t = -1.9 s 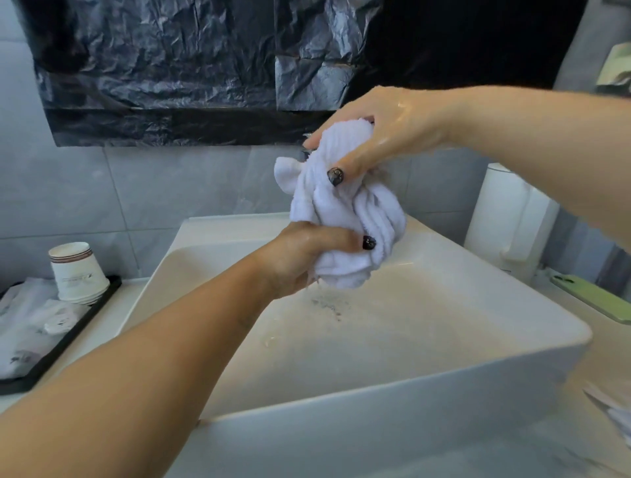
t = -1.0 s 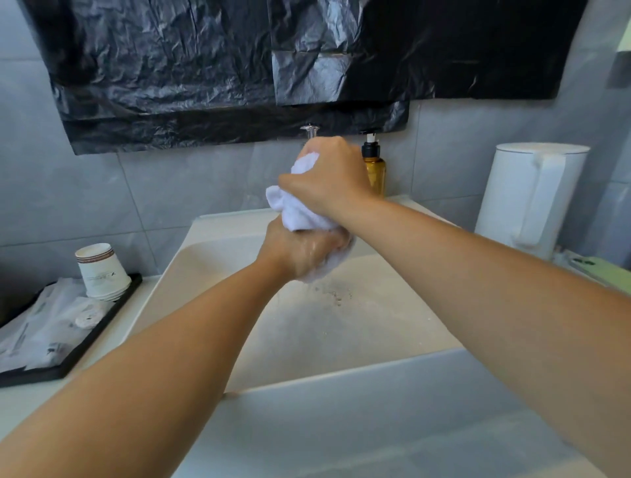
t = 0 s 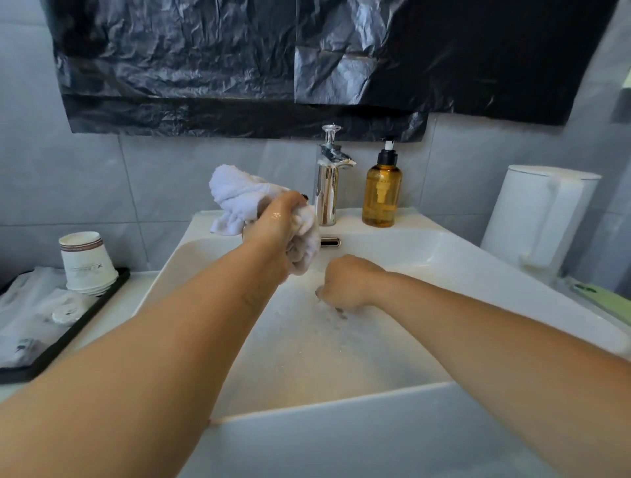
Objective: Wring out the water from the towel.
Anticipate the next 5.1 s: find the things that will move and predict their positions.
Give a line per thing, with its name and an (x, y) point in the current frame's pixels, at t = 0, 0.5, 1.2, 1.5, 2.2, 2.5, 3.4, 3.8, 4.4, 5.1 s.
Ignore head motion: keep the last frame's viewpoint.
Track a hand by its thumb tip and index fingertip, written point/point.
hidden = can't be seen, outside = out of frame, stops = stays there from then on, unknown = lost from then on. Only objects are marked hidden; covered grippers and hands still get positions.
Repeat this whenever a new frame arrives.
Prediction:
white towel: (258, 202) (273, 212) (260, 206) (246, 208) (250, 205) (259, 206) (240, 205) (257, 212) (299, 232) (373, 257)
left hand: (308, 206)/(294, 220) (321, 218)/(302, 234) (309, 210)/(298, 226) (294, 203)/(290, 224) (300, 209)/(290, 228) (309, 207)/(295, 226) (287, 210)/(276, 220) (306, 215)/(294, 228) (334, 248)/(317, 259) (369, 192)/(372, 223)
right hand: (322, 286)/(339, 298) (365, 142)/(371, 154) (378, 148)/(368, 142) (331, 227)/(319, 222) (302, 340)/(281, 326) (376, 274)/(367, 274) (265, 267)/(256, 283) (315, 323)/(307, 351) (387, 279)/(386, 296) (372, 220)/(371, 235)

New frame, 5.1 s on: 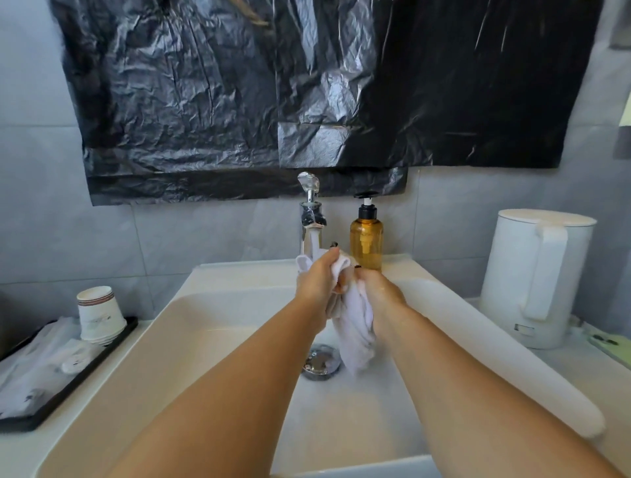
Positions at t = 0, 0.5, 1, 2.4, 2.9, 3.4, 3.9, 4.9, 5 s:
white towel: (350, 310) (327, 312) (317, 321) (321, 307) (310, 315) (302, 318) (318, 324) (328, 326) (327, 325)
left hand: (340, 249)/(344, 279) (296, 256)/(298, 263) (268, 248)/(267, 250) (342, 259)/(337, 284) (303, 255)/(303, 269) (259, 242)/(254, 245) (311, 294)/(312, 306) (325, 294)/(319, 286) (331, 296)/(322, 294)
right hand: (351, 272)/(355, 285) (326, 270)/(333, 286) (303, 262)/(314, 289) (366, 235)/(369, 244) (359, 250)/(353, 268) (301, 294)/(300, 304) (335, 248)/(332, 249) (351, 242)/(351, 255) (345, 246)/(343, 247)

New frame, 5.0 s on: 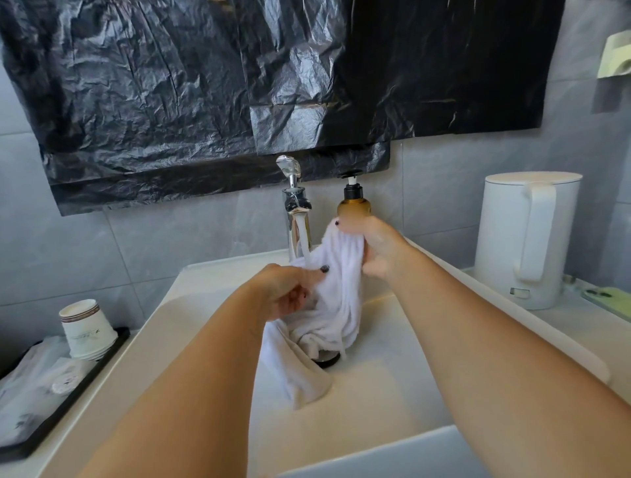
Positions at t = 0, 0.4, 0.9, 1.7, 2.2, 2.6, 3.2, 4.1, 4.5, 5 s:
white towel: (323, 311) (336, 296) (324, 316) (313, 211) (318, 383) (318, 389) (320, 357) (324, 250) (308, 252) (307, 231)
left hand: (324, 281)/(314, 281) (330, 278)/(343, 293) (265, 241)/(264, 261) (140, 97)/(123, 71) (198, 325)/(188, 333) (254, 377)/(218, 384) (193, 270)/(201, 279) (134, 105)/(125, 112) (118, 87)/(115, 95) (127, 99)/(124, 110)
right hand: (333, 229)/(331, 231) (337, 197)/(329, 195) (369, 239)/(374, 256) (437, 76)/(436, 64) (415, 284)/(438, 281) (377, 366)/(414, 351) (416, 290)/(432, 293) (458, 70)/(455, 50) (449, 67)/(452, 70) (443, 87)/(458, 103)

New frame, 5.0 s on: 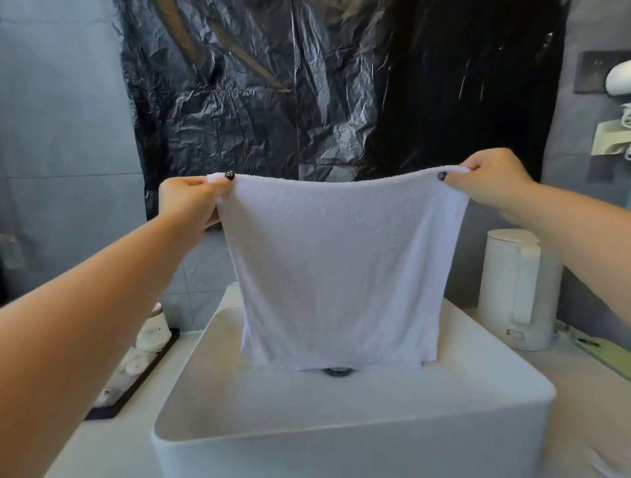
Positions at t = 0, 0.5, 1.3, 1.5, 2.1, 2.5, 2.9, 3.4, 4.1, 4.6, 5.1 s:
white towel: (340, 268) (363, 376) (346, 375) (344, 328) (346, 295) (351, 396) (353, 384) (353, 377) (320, 363) (327, 361) (325, 365)
left hand: (235, 175)/(231, 181) (247, 325)/(244, 326) (280, 369)/(294, 360) (286, 298)/(279, 297) (277, 282)/(268, 271) (271, 417)/(248, 393) (299, 374)/(302, 345) (387, 373)/(396, 306) (352, 324)/(353, 315) (356, 341)/(357, 336) (354, 320)/(347, 316)
right hand: (444, 176)/(456, 186) (466, 319)/(474, 326) (414, 360)/(400, 371) (408, 276)/(398, 282) (389, 263)/(414, 245) (425, 409)/(448, 371) (386, 356)/(401, 335) (372, 330)/(368, 317) (304, 292)/(307, 304) (302, 301)/(300, 290) (317, 291)/(323, 298)

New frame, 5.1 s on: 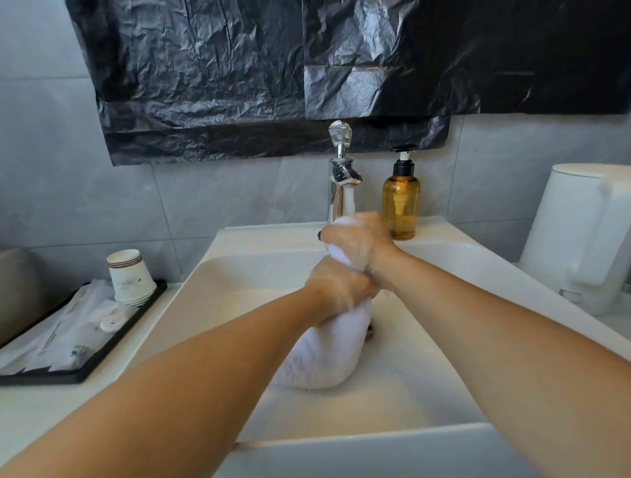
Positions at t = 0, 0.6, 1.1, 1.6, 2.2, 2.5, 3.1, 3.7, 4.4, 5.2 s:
white towel: (335, 330) (284, 288) (306, 297) (299, 333) (358, 289) (366, 266) (354, 252) (363, 251) (375, 274) (373, 287)
round metal drain stopper: (370, 331) (350, 325) (353, 328) (357, 326) (357, 326) (357, 326) (357, 326) (357, 326) (357, 326) hidden
left hand: (374, 276)/(364, 271) (310, 224)/(299, 223) (346, 257)/(339, 251) (342, 310)/(337, 308) (362, 284)/(353, 272) (373, 289)/(360, 249) (351, 271)/(330, 250) (366, 284)/(362, 266) (361, 268)/(347, 240) (368, 287)/(369, 279)
right hand: (326, 238)/(335, 247) (354, 324)/(375, 318) (355, 313)/(362, 312) (329, 280)/(306, 256) (376, 292)/(377, 286) (381, 280)/(376, 268) (385, 291)/(388, 270) (373, 257)/(362, 238) (366, 252)/(371, 248) (336, 225)/(347, 219)

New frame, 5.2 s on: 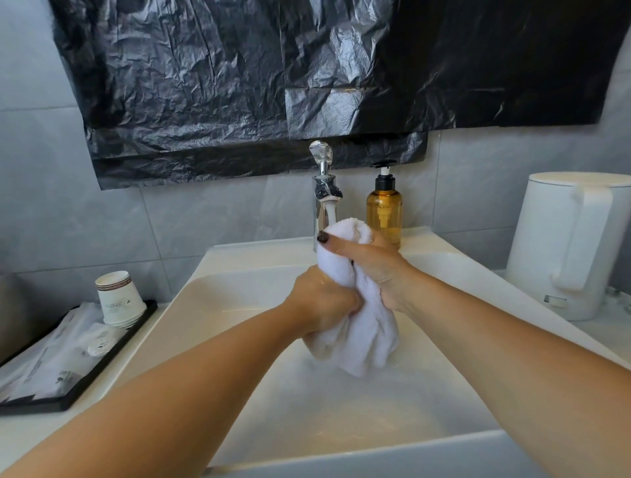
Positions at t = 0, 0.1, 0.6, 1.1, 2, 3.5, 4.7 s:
white towel: (357, 301) (361, 299) (354, 292) (344, 273) (314, 253) (283, 225) (318, 267)
left hand: (353, 301)/(353, 293) (361, 306)/(360, 293) (381, 314)/(382, 297) (367, 284)/(355, 277) (347, 257)/(320, 256) (313, 231)/(296, 236) (337, 255)/(332, 261)
right hand: (316, 241)/(329, 235) (325, 236)/(343, 233) (329, 235)/(335, 222) (323, 228)/(339, 226) (342, 339)/(356, 338) (330, 279)/(341, 289) (311, 157)/(317, 136)

